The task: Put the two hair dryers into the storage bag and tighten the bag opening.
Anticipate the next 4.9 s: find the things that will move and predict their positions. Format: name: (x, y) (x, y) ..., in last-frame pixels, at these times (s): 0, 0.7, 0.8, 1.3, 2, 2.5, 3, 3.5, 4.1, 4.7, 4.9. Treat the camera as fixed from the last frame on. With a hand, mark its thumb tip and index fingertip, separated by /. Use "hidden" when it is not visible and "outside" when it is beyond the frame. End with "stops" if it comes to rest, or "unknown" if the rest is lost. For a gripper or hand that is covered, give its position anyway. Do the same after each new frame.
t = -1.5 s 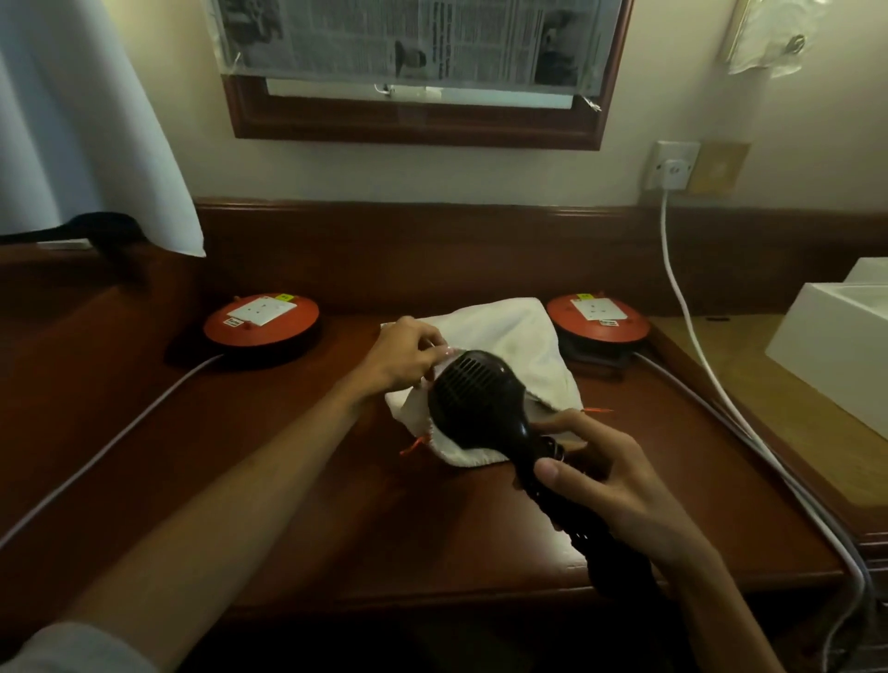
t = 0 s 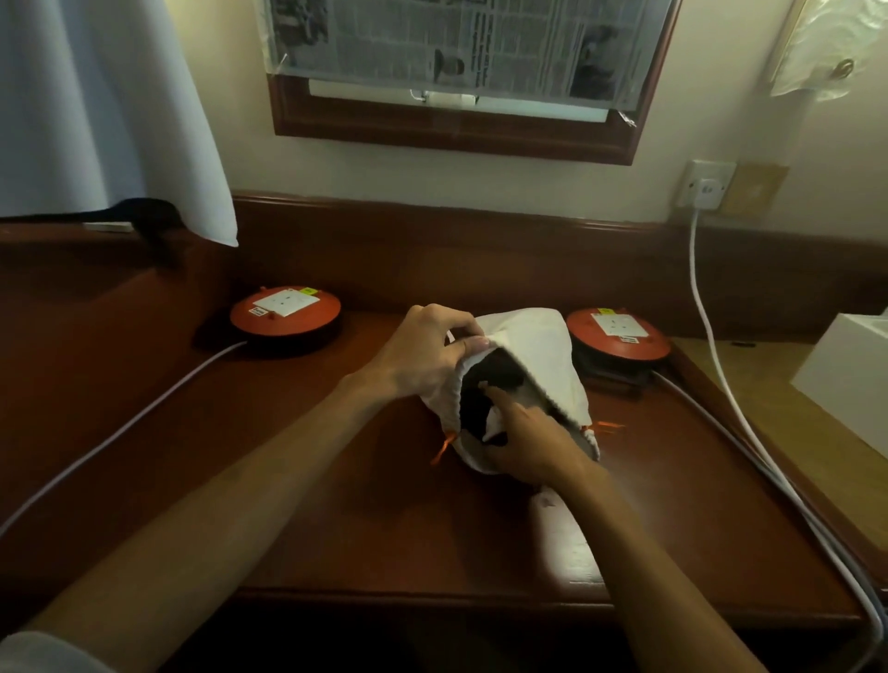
black hair dryer: (486, 389) (462, 427) (459, 431) hidden hidden hidden hidden hidden hidden hidden hidden
white drawstring bag with orange cords: (530, 364) (508, 373) (506, 374) (490, 381) (473, 384) (470, 389) (473, 389) (476, 373) (480, 348) (479, 369) (478, 381)
left hand: (486, 338)/(484, 341) (466, 362)/(468, 365) (472, 370)/(474, 373) (428, 446)/(412, 448) (329, 447)/(322, 455) (285, 439)/(279, 449) (347, 448)/(339, 420) (389, 407)/(379, 415) (329, 314)/(315, 320) (286, 380)/(281, 382) (264, 404)/(276, 404)
right hand: (485, 443)/(488, 378) (468, 455)/(486, 434) (462, 451)/(489, 446) (564, 438)/(589, 435) (526, 460)/(529, 459) (601, 472)/(604, 482) (560, 471)/(577, 452) (540, 416)/(550, 441) (601, 337)/(608, 360) (621, 425)/(641, 441) (623, 465)/(648, 483)

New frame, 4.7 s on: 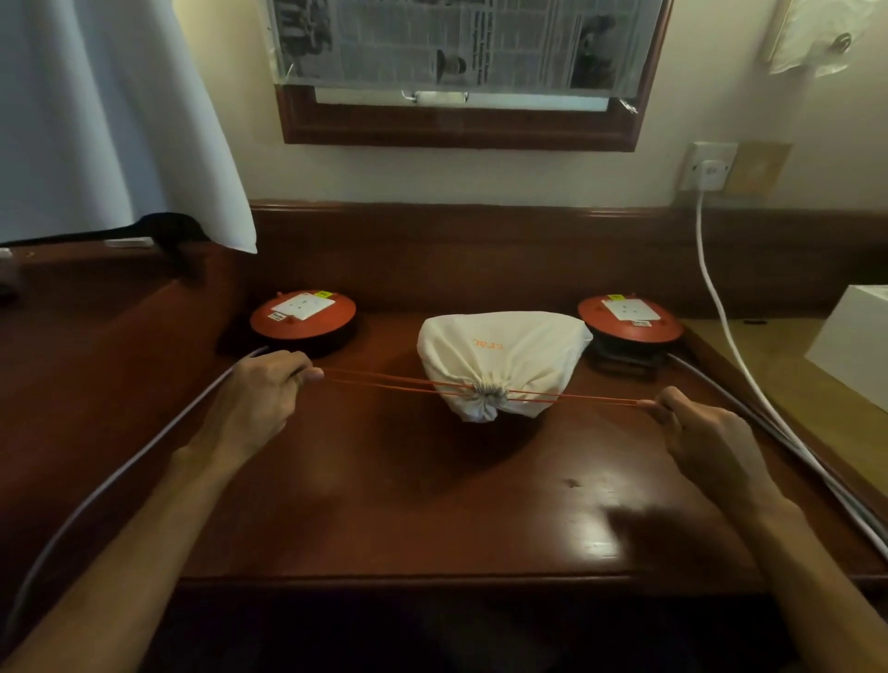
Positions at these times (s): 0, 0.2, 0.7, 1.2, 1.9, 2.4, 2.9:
white drawstring bag with orange cords: (498, 359) (498, 370) (495, 422) (493, 427) (488, 432) (486, 421) (453, 351)
left hand: (315, 379)/(310, 381) (296, 403)/(308, 402) (390, 348)/(384, 331) (471, 274)/(468, 242) (478, 388)/(456, 347) (470, 375)/(451, 343) (436, 329)/(422, 300)
right hand: (643, 404)/(663, 418) (647, 443)/(673, 457) (656, 374)/(641, 351) (556, 316)/(556, 302) (511, 381)/(522, 348) (502, 386)/(524, 352) (470, 332)/(488, 310)

